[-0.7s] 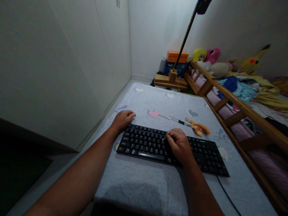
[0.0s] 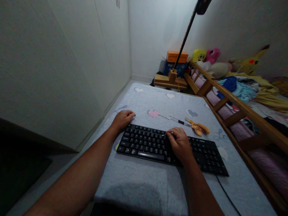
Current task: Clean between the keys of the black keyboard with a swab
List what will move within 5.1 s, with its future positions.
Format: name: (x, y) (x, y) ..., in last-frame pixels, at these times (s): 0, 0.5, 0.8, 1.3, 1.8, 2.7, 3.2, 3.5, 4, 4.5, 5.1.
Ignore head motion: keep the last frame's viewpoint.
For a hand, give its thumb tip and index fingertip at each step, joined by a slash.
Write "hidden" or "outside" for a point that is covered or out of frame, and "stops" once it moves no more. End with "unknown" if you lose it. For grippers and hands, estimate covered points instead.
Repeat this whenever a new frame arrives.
cotton swab: (167, 134) (171, 136) (171, 137) (170, 135) (171, 138) (168, 138) (172, 138) (174, 139) (176, 139) (174, 139) (172, 136)
right hand: (169, 133)/(166, 136) (172, 134)/(170, 137) (171, 134)/(171, 140) (172, 133)/(170, 137) (171, 137)/(170, 141) (169, 136)/(167, 141) (174, 137)/(172, 142) (176, 137)/(175, 141) (178, 136)/(177, 141) (175, 137)/(174, 141) (174, 135)/(171, 139)

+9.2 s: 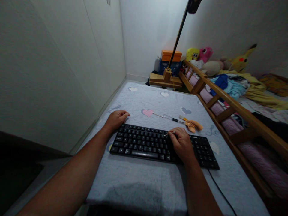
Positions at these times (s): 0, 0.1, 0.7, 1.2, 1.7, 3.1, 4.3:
cotton swab: (169, 133) (169, 133) (169, 135) (170, 134) (171, 134) (174, 137) (173, 138)

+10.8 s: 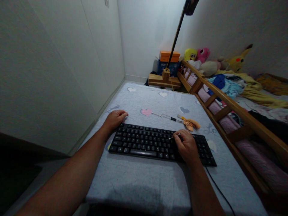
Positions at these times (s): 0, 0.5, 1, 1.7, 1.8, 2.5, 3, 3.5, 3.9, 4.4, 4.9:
cotton swab: (174, 137) (175, 136) (175, 135) (176, 135) (176, 135) (176, 134) (182, 135) (183, 137) (183, 135) (182, 138) (178, 138)
right hand: (176, 135)/(174, 139) (177, 134)/(176, 138) (177, 134)/(175, 137) (177, 133)/(175, 136) (178, 133)/(176, 136) (178, 133)/(176, 136) (184, 133)/(182, 136) (185, 134)/(184, 138) (186, 133)/(183, 137) (183, 135)/(182, 139) (178, 135)/(178, 139)

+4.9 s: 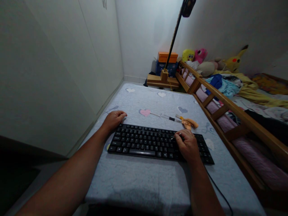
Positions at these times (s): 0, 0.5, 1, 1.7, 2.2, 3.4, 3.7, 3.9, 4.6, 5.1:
cotton swab: (176, 137) (174, 136) (181, 137) (177, 137) (182, 138) (183, 139) (183, 140) (183, 142) (182, 144) (180, 144)
right hand: (176, 134)/(176, 138) (175, 134)/(174, 139) (182, 134)/(181, 138) (178, 136)/(176, 139) (184, 137)/(182, 140) (184, 138)/(182, 142) (184, 138)/(183, 142) (185, 139)/(184, 144) (183, 141)/(182, 146) (180, 141)/(180, 147)

